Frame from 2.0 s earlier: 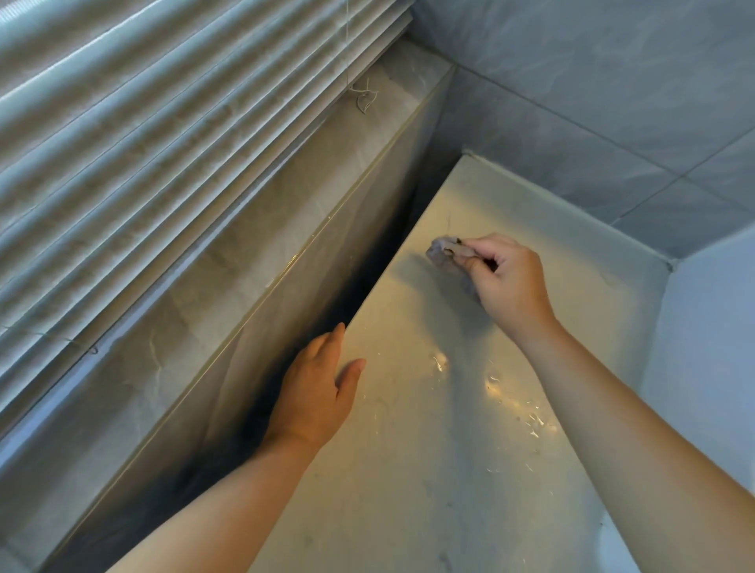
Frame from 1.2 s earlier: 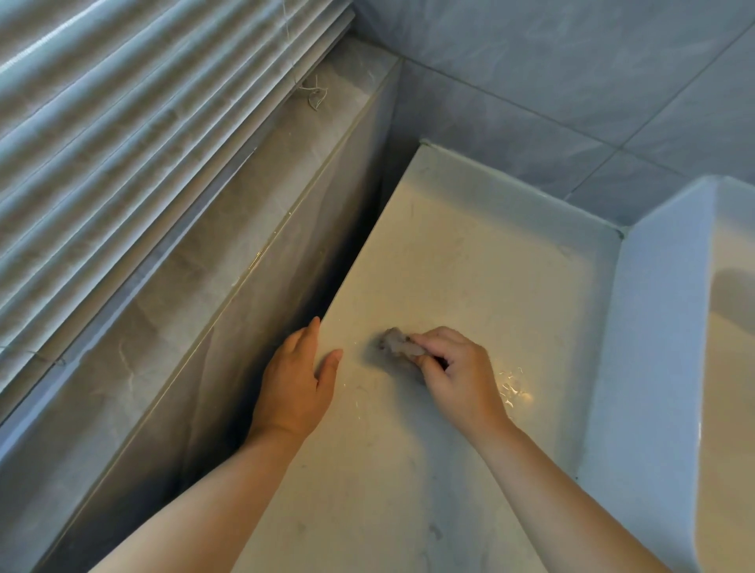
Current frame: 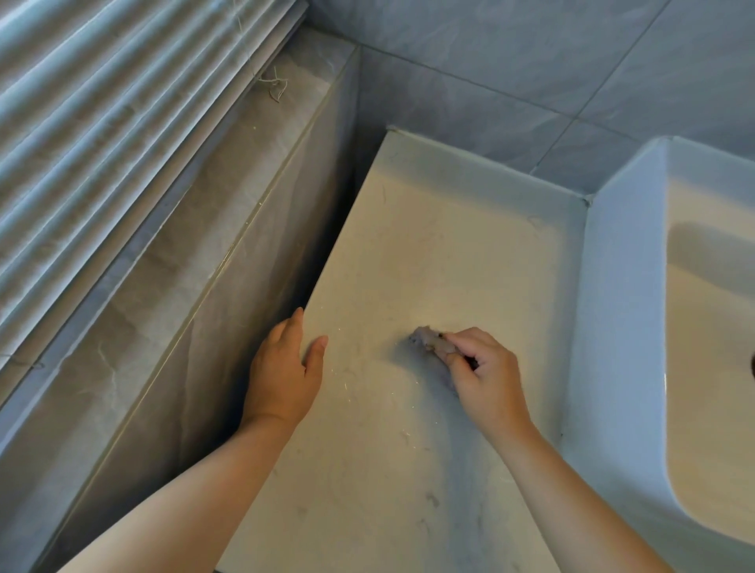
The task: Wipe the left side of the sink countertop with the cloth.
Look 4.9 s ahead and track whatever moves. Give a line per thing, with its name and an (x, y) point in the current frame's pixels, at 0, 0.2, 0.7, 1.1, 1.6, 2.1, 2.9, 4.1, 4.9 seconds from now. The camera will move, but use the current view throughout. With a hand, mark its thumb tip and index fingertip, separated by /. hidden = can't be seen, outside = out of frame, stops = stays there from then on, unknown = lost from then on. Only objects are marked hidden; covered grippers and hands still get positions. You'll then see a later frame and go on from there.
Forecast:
small gray cloth: (433, 344) (503, 293) (491, 322) (468, 363) (544, 347) (481, 362) (505, 368) (406, 387) (398, 336)
left hand: (319, 336)/(295, 309) (320, 335)/(296, 308) (319, 337)/(297, 308) (320, 336)/(297, 309) (320, 337)/(298, 310) (319, 337)/(297, 310) (320, 336)/(298, 310) (299, 430)/(265, 375) (296, 437)/(264, 383)
right hand: (442, 344)/(428, 344) (513, 290)/(502, 280) (499, 330)/(490, 319) (477, 370)/(466, 362) (546, 363)/(556, 355) (484, 376)/(478, 369) (508, 387)/(514, 369) (422, 409)/(413, 381) (416, 350)/(405, 329)

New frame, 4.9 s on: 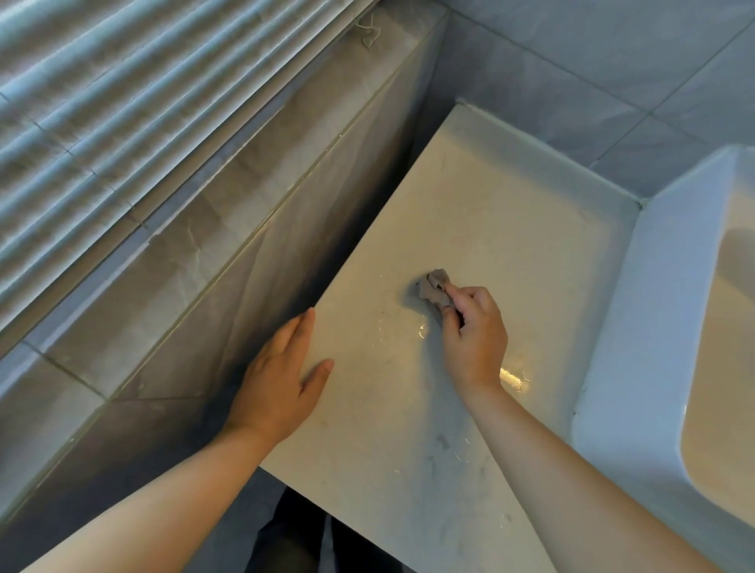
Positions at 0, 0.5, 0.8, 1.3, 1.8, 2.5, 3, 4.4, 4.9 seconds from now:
small gray cloth: (435, 291) (432, 280) (421, 240) (381, 277) (386, 278) (337, 263) (316, 323) (450, 338) (449, 305)
left hand: (329, 357)/(307, 305) (329, 356)/(307, 307) (330, 356)/(307, 306) (329, 355)/(306, 304) (329, 356)/(305, 304) (276, 393)/(261, 354) (271, 404)/(265, 373) (312, 391)/(295, 344) (329, 377)/(319, 329)
right hand: (450, 307)/(443, 285) (438, 280)/(427, 272) (433, 244)/(424, 230) (392, 289)/(386, 272) (389, 273)/(380, 266) (344, 259)/(343, 263) (324, 316)/(316, 316) (439, 306)/(434, 320) (448, 328)/(460, 299)

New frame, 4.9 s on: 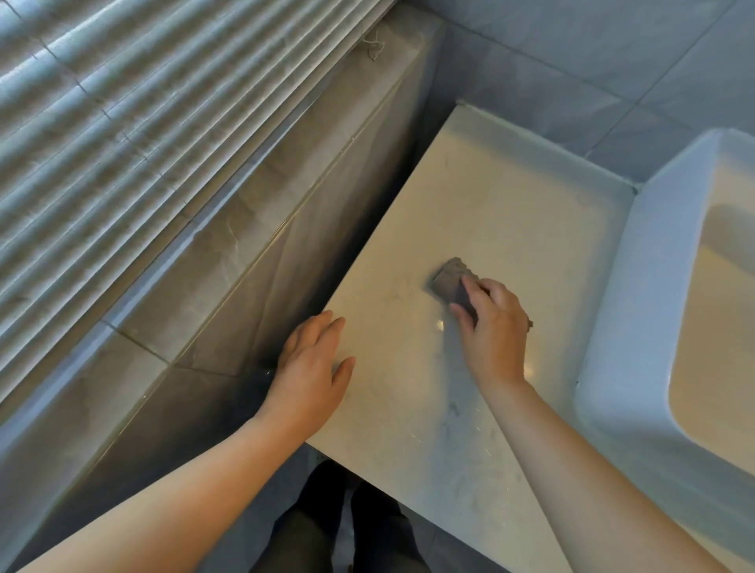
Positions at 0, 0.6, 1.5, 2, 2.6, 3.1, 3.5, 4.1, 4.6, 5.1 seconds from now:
small gray cloth: (457, 287) (412, 368) (465, 365) (555, 347) (504, 368) (550, 441) (520, 429) (536, 470) (488, 472) (406, 485)
left hand: (351, 353)/(340, 311) (346, 362)/(339, 320) (391, 405)/(374, 359) (402, 412)/(379, 351) (391, 420)/(382, 350) (389, 416)/(385, 349) (390, 415)/(385, 350) (380, 418)/(380, 357) (346, 465)/(350, 402) (335, 480)/(352, 400)
right hand: (457, 308)/(466, 282) (420, 382)/(414, 370) (469, 383)/(469, 371) (560, 364)/(565, 350) (512, 382)/(519, 366) (568, 442)/(574, 428) (529, 431)/(543, 417) (552, 468)/(570, 450) (484, 483)/(506, 467) (408, 505)/(424, 483)

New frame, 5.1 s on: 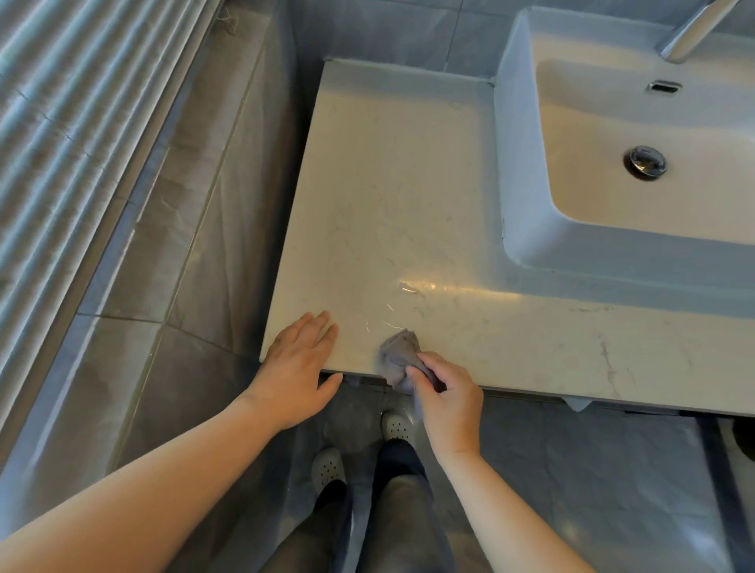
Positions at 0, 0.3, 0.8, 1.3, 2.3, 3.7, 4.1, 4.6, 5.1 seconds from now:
small gray cloth: (402, 359) (477, 296) (447, 267) (403, 319) (374, 284) (337, 302) (309, 369) (317, 251) (267, 340)
left hand: (344, 371)/(334, 319) (346, 367)/(334, 319) (353, 365)/(334, 325) (345, 352)/(326, 319) (321, 370)/(300, 324) (281, 389)/(257, 347) (264, 413)/(242, 394) (261, 415)/(242, 398) (248, 431)/(230, 415)
right hand: (410, 372)/(415, 351) (484, 299)/(492, 282) (451, 274)/(456, 256) (412, 332)/(412, 310) (385, 296)/(384, 278) (349, 311)/(344, 291) (326, 379)/(315, 357) (323, 245)/(320, 232) (282, 341)/(276, 324)

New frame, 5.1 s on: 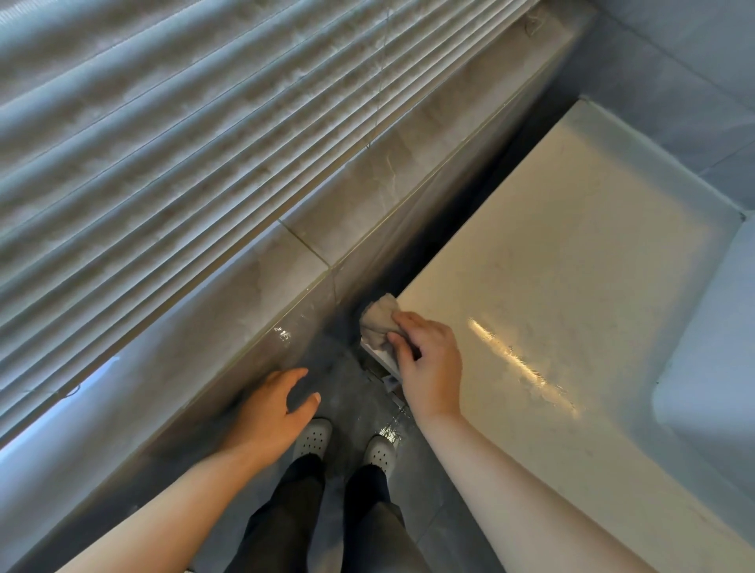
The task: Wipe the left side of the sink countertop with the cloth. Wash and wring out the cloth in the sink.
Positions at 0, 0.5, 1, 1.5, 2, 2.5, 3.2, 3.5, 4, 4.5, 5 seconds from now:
small gray cloth: (380, 325) (447, 372) (607, 387) (475, 326) (392, 418) (612, 503) outside outside outside outside outside
left hand: (317, 391)/(307, 364) (333, 391)/(323, 358) (426, 397)/(420, 352) (372, 392)/(367, 347) (328, 403)/(326, 356) (478, 421)/(484, 378) outside outside outside outside outside
right hand: (393, 336)/(395, 316) (459, 367)/(466, 345) (621, 393)/(633, 385) (478, 342)/(489, 325) (405, 416)/(404, 392) (631, 486)/(635, 454) outside outside outside outside outside

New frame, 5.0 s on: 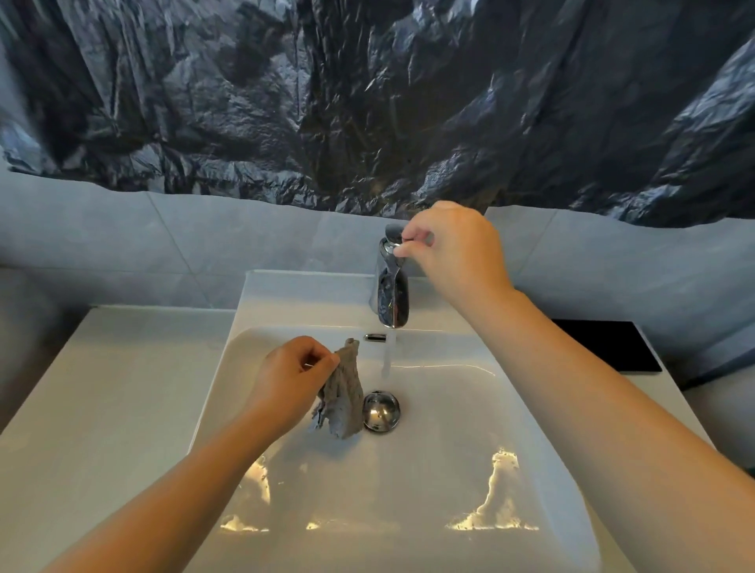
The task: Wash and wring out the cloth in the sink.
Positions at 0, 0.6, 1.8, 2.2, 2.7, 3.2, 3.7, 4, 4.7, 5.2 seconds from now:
small gray cloth: (340, 391) (379, 388) (374, 414) (371, 397) (382, 405) (370, 396) (386, 409) (369, 404) (378, 407) (367, 416)
left hand: (332, 353)/(332, 367) (364, 350)/(367, 360) (384, 390)/(363, 388) (378, 343)/(361, 354) (386, 380)/(353, 400) (366, 334)/(351, 368) (375, 342)/(402, 367) (373, 340)/(379, 361) (356, 348)/(355, 367) (362, 361)/(382, 377)
right hand: (397, 240)/(404, 236) (396, 387)/(392, 382) (412, 343)/(403, 356) (402, 366)/(406, 379) (412, 337)/(404, 341) (405, 365)/(385, 376) (398, 333)/(389, 365) (385, 356)/(379, 368) (409, 342)/(398, 368) (390, 355)/(382, 373)

